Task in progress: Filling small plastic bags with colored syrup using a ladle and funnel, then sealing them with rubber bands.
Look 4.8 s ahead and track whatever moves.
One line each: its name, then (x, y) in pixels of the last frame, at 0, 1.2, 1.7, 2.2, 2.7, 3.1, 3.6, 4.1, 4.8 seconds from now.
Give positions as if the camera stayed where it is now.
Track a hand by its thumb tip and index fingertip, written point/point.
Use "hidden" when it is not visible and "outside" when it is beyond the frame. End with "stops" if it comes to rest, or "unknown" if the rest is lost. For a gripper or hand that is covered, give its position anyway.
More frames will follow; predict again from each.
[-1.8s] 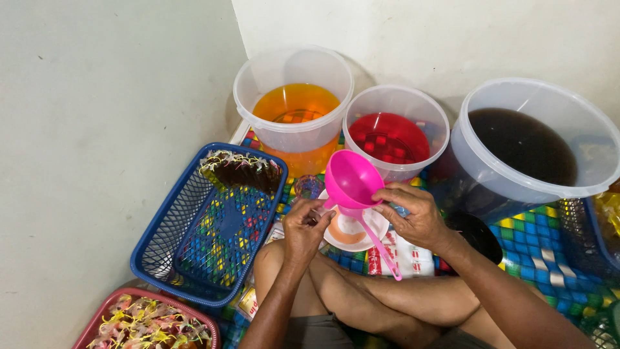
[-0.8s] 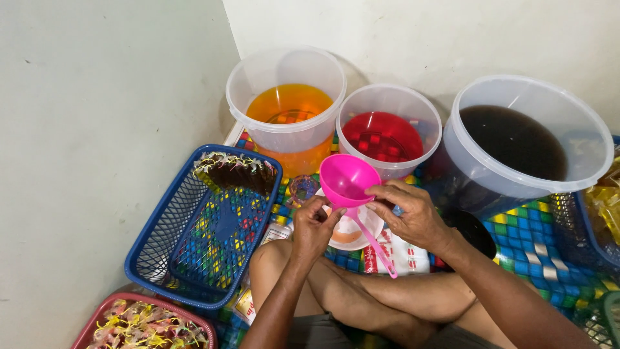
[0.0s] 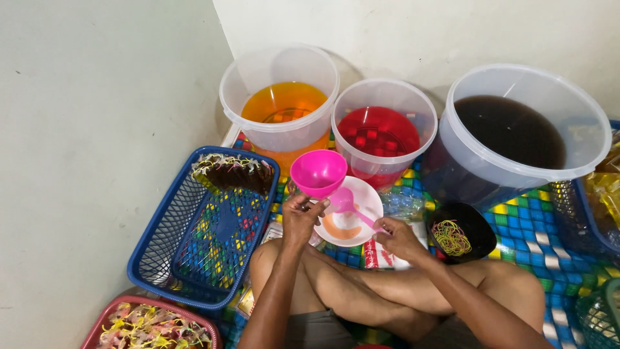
pink plastic funnel: (319, 174) (317, 167) (292, 142) (296, 142) (295, 142) (293, 125) (287, 108) (309, 118) (355, 148)
pink plastic ladle: (363, 218) (412, 125) (323, 41) (294, 60) (298, 66) (303, 49) (305, 13) (339, 21) (434, 76)
small narrow clear plastic bag: (313, 206) (310, 196) (307, 170) (296, 171) (296, 171) (307, 154) (300, 146) (318, 154) (348, 180)
left hand: (329, 202)/(321, 193) (324, 194)/(316, 186) (301, 165)/(298, 163) (302, 163)/(300, 164) (302, 163)/(299, 165) (302, 148)/(299, 151) (297, 134)/(293, 130) (316, 144)/(312, 141) (355, 176)/(354, 168)
right hand: (377, 237)/(375, 229) (444, 115)/(436, 113) (340, 42)/(337, 39) (304, 72)/(300, 71) (318, 58)/(318, 61) (325, 38)/(331, 40) outside/(338, 1) (374, 5)/(375, 10) (469, 58)/(464, 59)

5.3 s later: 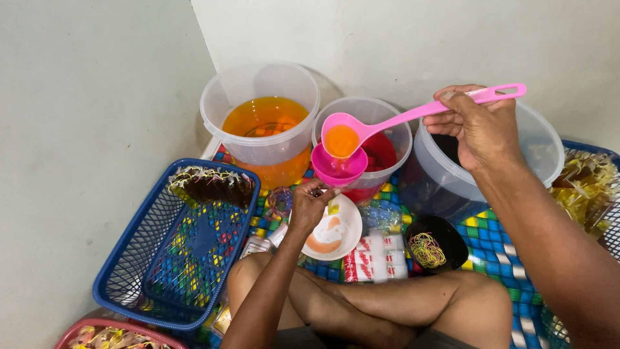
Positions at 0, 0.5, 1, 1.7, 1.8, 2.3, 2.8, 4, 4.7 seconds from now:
pink plastic funnel: (339, 167) (335, 164) (336, 164) (335, 167) (335, 166) (333, 165) (332, 165) (293, 137) (290, 139)
pink plastic ladle: (413, 114) (413, 114) (413, 111) (410, 114) (411, 113) (409, 113) (408, 113) (330, 58) (302, 89)
small narrow clear plastic bag: (332, 203) (331, 201) (331, 200) (330, 201) (330, 201) (328, 200) (328, 200) (295, 175) (292, 173)
left hand: (339, 191)/(336, 186) (335, 189)/(333, 183) (334, 187)/(334, 183) (333, 188)/(334, 183) (333, 187)/(333, 183) (331, 187)/(331, 184) (330, 188)/(331, 185) (296, 166)/(296, 157) (293, 165)/(290, 156)
right hand: (447, 95)/(443, 94) (447, 93)/(442, 92) (445, 91)/(444, 88) (445, 93)/(440, 93) (444, 92)/(440, 91) (442, 95)/(438, 92) (439, 96)/(437, 94) (357, 30)/(355, 33) (311, 85)/(310, 79)

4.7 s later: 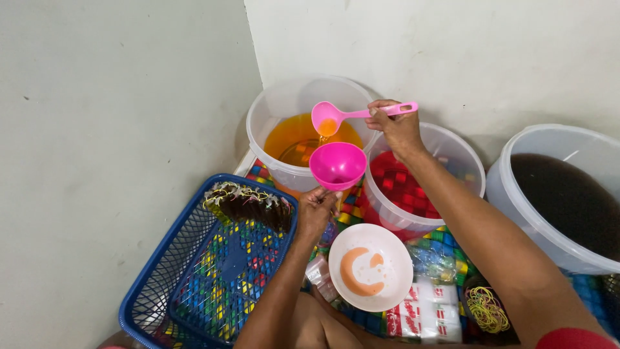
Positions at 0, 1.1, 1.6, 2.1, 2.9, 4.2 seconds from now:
pink plastic funnel: (338, 166) (339, 174) (346, 189) (359, 230) (369, 243) (415, 257)
pink plastic ladle: (359, 114) (414, 103) (466, 138) (420, 245) (402, 264) (402, 286)
small narrow clear plastic bag: (336, 205) (340, 214) (345, 229) (354, 270) (365, 280) (381, 281)
left hand: (339, 196)/(336, 185) (340, 203)/(339, 192) (347, 222)/(348, 210) (357, 261)/(356, 250) (365, 273)/(365, 259) (383, 277)/(387, 269)
right hand: (372, 111)/(371, 104) (462, 81)/(459, 84) (529, 124)/(520, 122) (470, 243)/(454, 243) (431, 266)/(420, 272) (435, 290)/(432, 280)

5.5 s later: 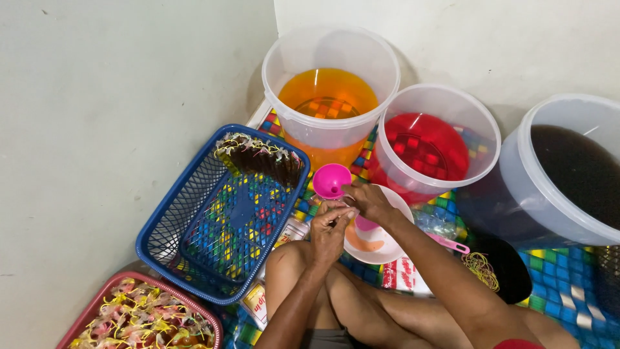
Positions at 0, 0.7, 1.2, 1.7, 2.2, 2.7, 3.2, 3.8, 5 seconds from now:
small narrow clear plastic bag: (349, 219) (377, 222) (400, 234) (412, 240) (414, 239) (414, 245) (414, 241) (416, 239) (405, 238)
left hand: (355, 213)/(356, 207) (377, 217)/(381, 211) (401, 221)/(404, 219) (416, 230)/(423, 225) (415, 229)/(419, 229) (415, 231)/(415, 232) (426, 232)/(426, 223) (424, 230)/(421, 229) (416, 228)/(417, 228)
right hand: (344, 199)/(340, 192) (386, 219)/(382, 218) (417, 221)/(417, 226) (426, 222)/(420, 222) (431, 233)/(427, 232) (429, 230)/(428, 232) (430, 226)/(429, 229) (428, 232)/(428, 233) (415, 244)/(406, 209)

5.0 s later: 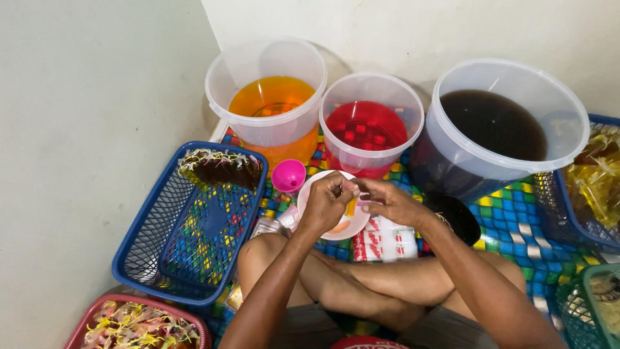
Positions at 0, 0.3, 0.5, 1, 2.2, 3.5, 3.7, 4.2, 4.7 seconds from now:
small narrow clear plastic bag: (351, 205) (353, 211) (358, 211) (353, 211) (352, 210) (350, 218) stops
left hand: (357, 193)/(357, 192) (358, 196)/(357, 194) (354, 193)/(353, 191) (340, 200)/(340, 202) (322, 201)/(320, 206) stops
right hand: (362, 209)/(350, 180) (356, 213)/(352, 212) (353, 212)/(351, 203) (345, 226)/(350, 220) (387, 193)/(359, 209) (362, 213)/(362, 233) (361, 212)/(366, 227) (359, 228)/(365, 212) (369, 210)/(368, 230)

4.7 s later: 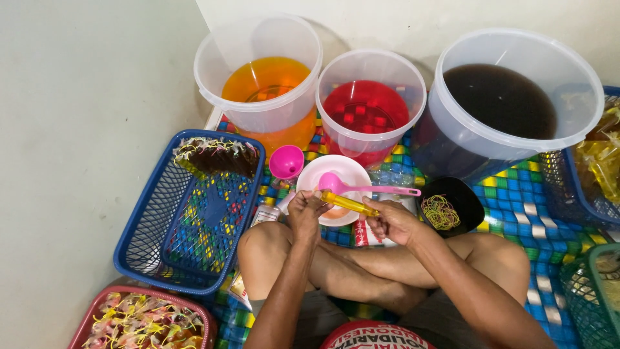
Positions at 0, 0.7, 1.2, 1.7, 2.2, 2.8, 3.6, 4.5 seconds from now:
small narrow clear plastic bag: (348, 204) (344, 201) (348, 204) (346, 202) (347, 205) (345, 200) (344, 207) (361, 217)
left hand: (318, 192)/(315, 197) (319, 191)/(316, 196) (318, 193)/(314, 197) (318, 193)/(316, 197) (320, 193)/(316, 198) (319, 195)/(315, 198) (325, 199)/(323, 201) (336, 218)/(341, 226)
right hand: (365, 196)/(365, 217) (364, 204)/(361, 191) (363, 200)/(365, 212) (360, 211)/(358, 194) (361, 195)/(361, 215) (365, 205)/(364, 190) (363, 215)/(360, 208) (379, 217)/(373, 209)

